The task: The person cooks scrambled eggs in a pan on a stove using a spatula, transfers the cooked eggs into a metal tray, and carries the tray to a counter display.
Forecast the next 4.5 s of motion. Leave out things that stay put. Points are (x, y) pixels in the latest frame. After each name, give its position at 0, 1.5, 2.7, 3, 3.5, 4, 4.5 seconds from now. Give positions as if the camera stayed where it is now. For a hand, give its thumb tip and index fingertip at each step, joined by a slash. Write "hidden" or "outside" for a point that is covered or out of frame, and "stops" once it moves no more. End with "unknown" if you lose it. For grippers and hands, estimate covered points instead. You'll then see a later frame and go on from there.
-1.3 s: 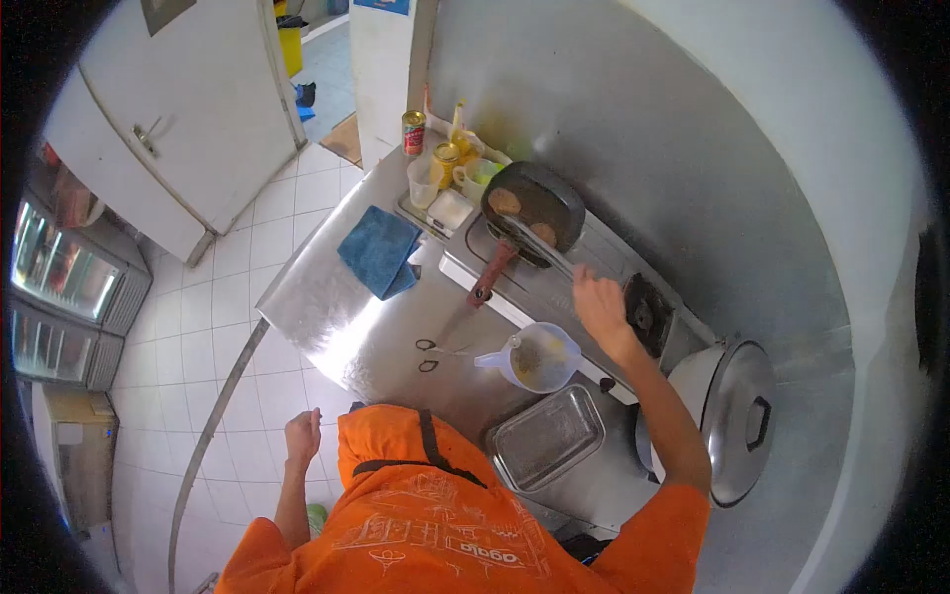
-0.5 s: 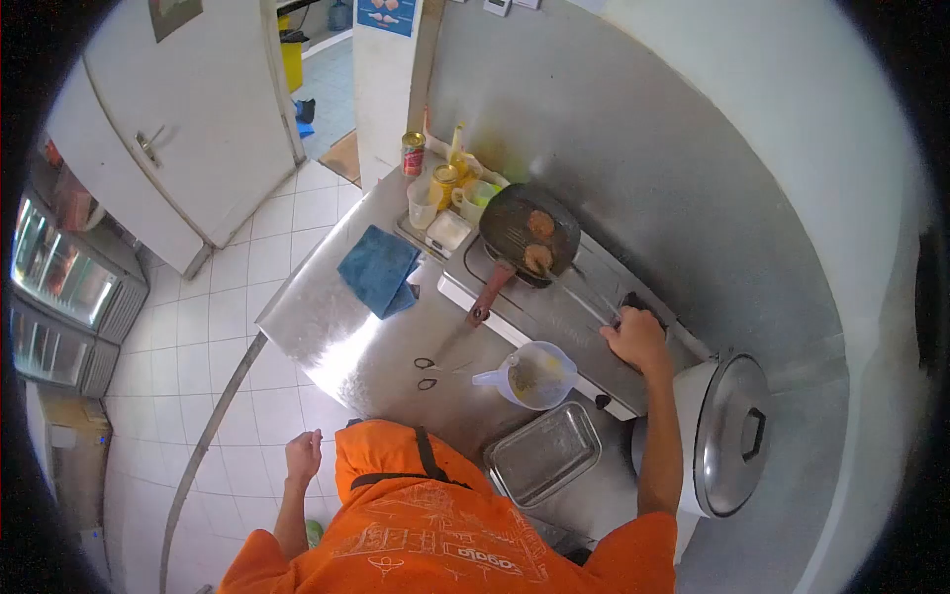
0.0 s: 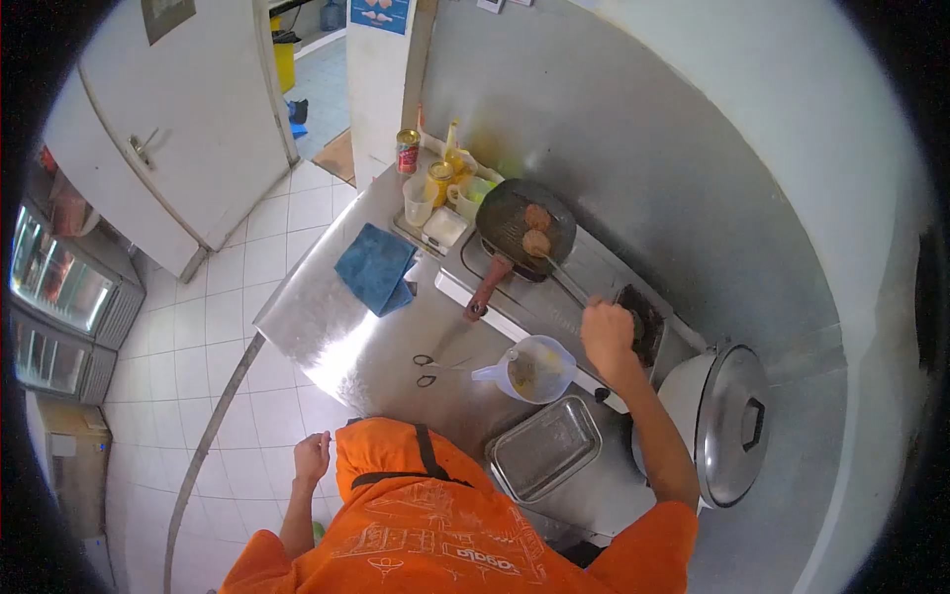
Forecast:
metal tongs: (566, 279) (556, 260) hidden hidden hidden (524, 257) (524, 257)
round brown meat patty: (536, 244) (514, 246) hidden hidden hidden hidden hidden
left hand: (326, 435)/(326, 443) (295, 414)/(299, 422) (285, 447)/(291, 456) (295, 471)/(303, 479) (293, 472)/(305, 481) (295, 472)/(306, 480) (314, 410)/(321, 434)
right hand: (589, 317)/(595, 310) (543, 284)/(566, 294) (439, 335)/(449, 341) (463, 309)/(474, 325) (466, 306)/(475, 319) (442, 323)/(450, 335) (510, 545)/(509, 551)

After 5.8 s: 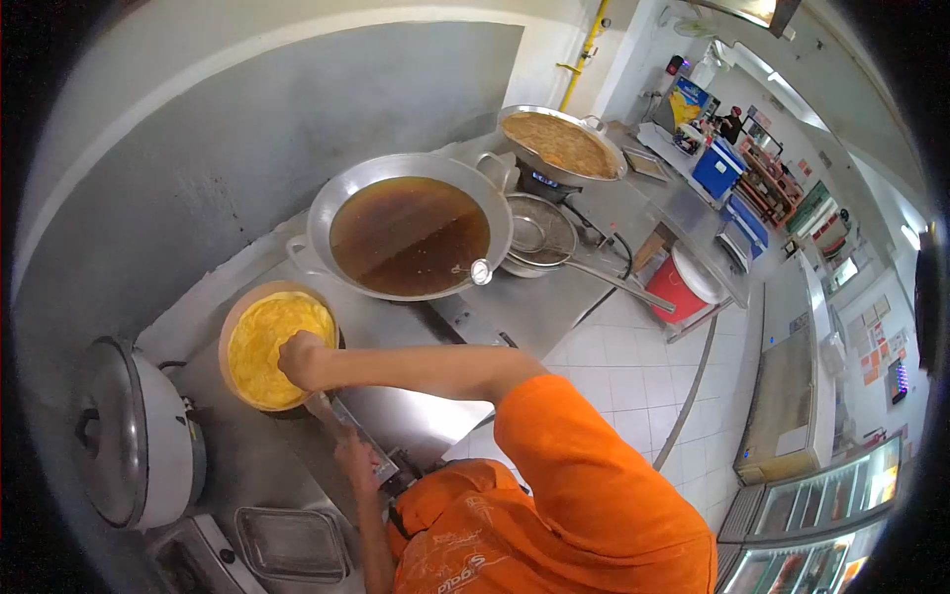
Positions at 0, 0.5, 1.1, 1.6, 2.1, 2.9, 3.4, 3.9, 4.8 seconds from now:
gray slotted spatula: (291, 330) (274, 332) (283, 377) (259, 333) (261, 331) (265, 328) (288, 339) (249, 339) (279, 343)
tan frying pan: (278, 346) (259, 368) (231, 389) (244, 379) (247, 363) (242, 376) (237, 383) (242, 388) (268, 381)
yellow scrambled eggs: (273, 347) (265, 365) (249, 374) (269, 361) (260, 361) (252, 376) (260, 367) (252, 385) (274, 368)
left hand: (348, 425)/(358, 440) (349, 429)/(366, 443) (346, 426)/(365, 449) (354, 424)/(367, 440) (353, 420)/(364, 438) (345, 425)/(360, 438) (343, 426)/(355, 437) (348, 423)/(359, 435) (355, 400)/(368, 410)
right hand: (308, 378)/(299, 367) (295, 313)/(297, 305) (308, 361)/(310, 354) (281, 310)/(283, 307) (314, 366)/(318, 354) (294, 300)/(298, 295) (311, 323)/(313, 314) (282, 299)/(276, 299) (306, 326)/(292, 317)

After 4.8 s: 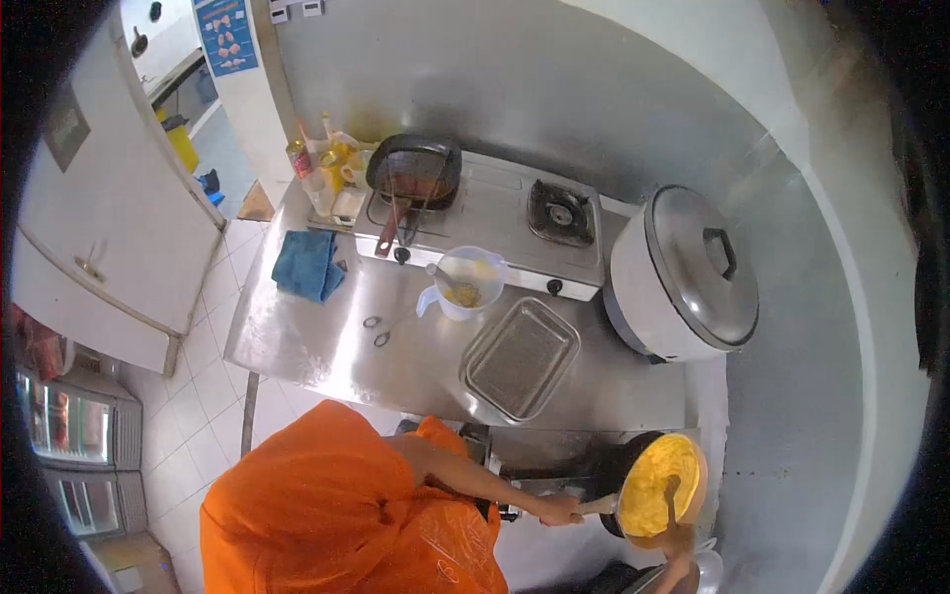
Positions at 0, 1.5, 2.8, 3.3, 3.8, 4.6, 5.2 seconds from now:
gray slotted spatula: (671, 508) (660, 526) (664, 507) (700, 533) (664, 525) (689, 552) (669, 499)
yellow scrambled eggs: (658, 487) (657, 483) (672, 485) (675, 490) (672, 486) (682, 508) (674, 493)
right hand: (663, 532)/(676, 523) (662, 560)/(673, 535) (662, 521)/(662, 512) (717, 561)/(712, 554) (671, 544)/(668, 546) (701, 578)/(700, 575) (654, 510)/(662, 500)

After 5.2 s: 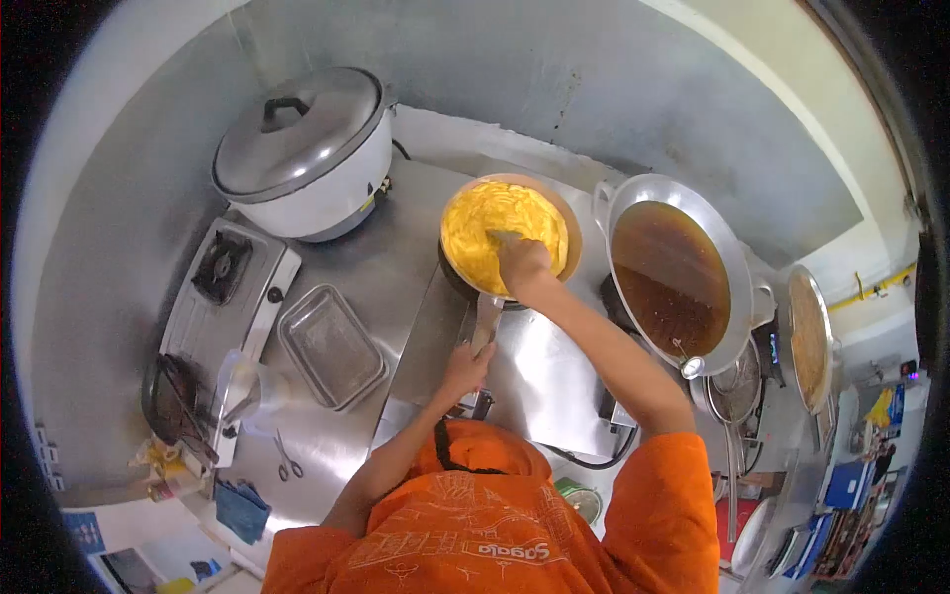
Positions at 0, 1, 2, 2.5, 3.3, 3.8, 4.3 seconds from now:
gray slotted spatula: (506, 242) (482, 244) (482, 239) (548, 242) (512, 226) (561, 254) (520, 254)
yellow scrambled eggs: (502, 235) (508, 236) (506, 239) (486, 243) (489, 238) (480, 233) (497, 215)
right hand: (512, 264)/(505, 250) (499, 256)/(506, 257) (497, 257)/(501, 252) (574, 254)/(573, 246) (540, 236)/(538, 232) (602, 244)/(596, 235) (544, 266)/(547, 268)

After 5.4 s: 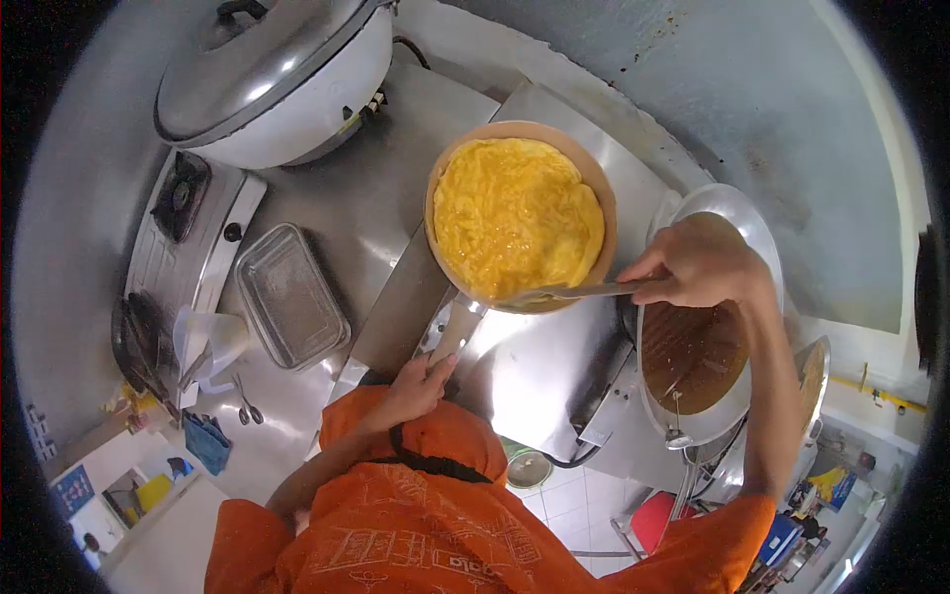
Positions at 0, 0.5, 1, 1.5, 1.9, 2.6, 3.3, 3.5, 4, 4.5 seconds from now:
gray slotted spatula: (586, 291) (572, 254) (519, 266) (561, 318) (475, 223) (581, 289) (566, 334) (606, 340) (511, 309) (569, 245)
tan frying pan: (521, 217) (524, 214) (523, 218) (516, 226) (510, 235) (501, 231) stops
yellow scrambled eggs: (517, 218) (523, 214) (519, 220) (507, 237) (508, 226) (486, 234) (460, 267) (474, 254) (466, 256) (485, 239)
left hand: (453, 358)/(447, 377) (454, 358)/(444, 379) (453, 360)/(444, 381) (452, 362)/(447, 378) (448, 367)/(445, 378) (410, 392)/(416, 393) (396, 391)/(402, 385) (404, 394)/(410, 387) (416, 402)/(408, 398) (413, 398)/(402, 391)
right hand: (643, 298)/(630, 279) (643, 274)/(630, 259) (572, 281)/(570, 270) (638, 341)/(630, 324) (501, 263)/(514, 263) (619, 311)/(617, 298) (624, 387)/(625, 366) (626, 389)/(634, 382) (545, 383)/(552, 380) (593, 270)/(596, 278)

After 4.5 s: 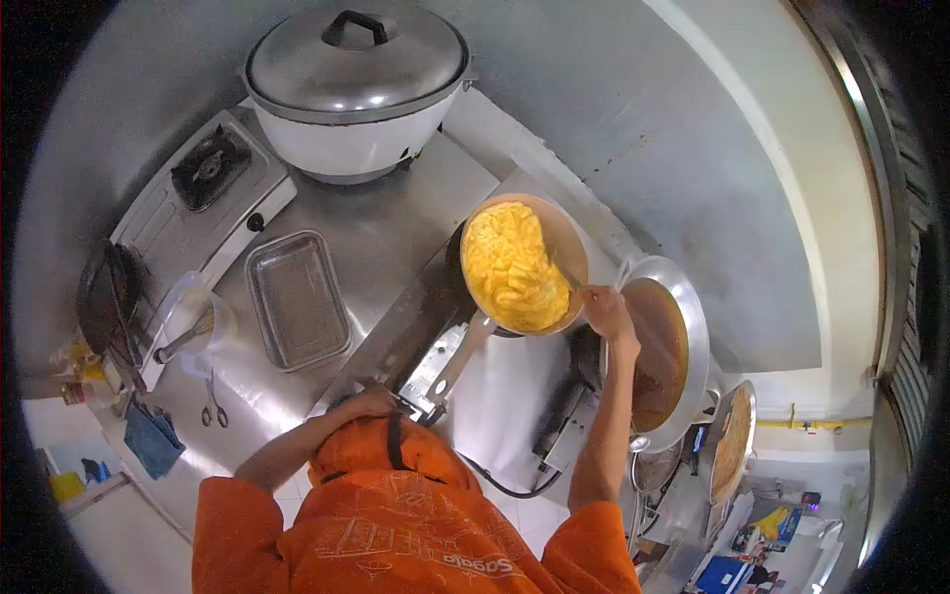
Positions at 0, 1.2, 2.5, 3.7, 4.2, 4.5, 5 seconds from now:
gray slotted spatula: (570, 278) (573, 317) (544, 352) (508, 329) (495, 283) (559, 335) (565, 357)
left hand: (401, 416)/(386, 411) (486, 364)/(461, 384) (489, 368)/(469, 389) (483, 364)/(469, 384) (483, 360)/(464, 378) (480, 371)/(463, 382) (488, 375)/(466, 392)
right hand: (587, 293)/(585, 302) (590, 363)/(597, 347) (572, 383)/(573, 373) (545, 357)/(545, 363) (517, 317)/(519, 317) (589, 365)/(591, 359) (595, 377)/(598, 368)

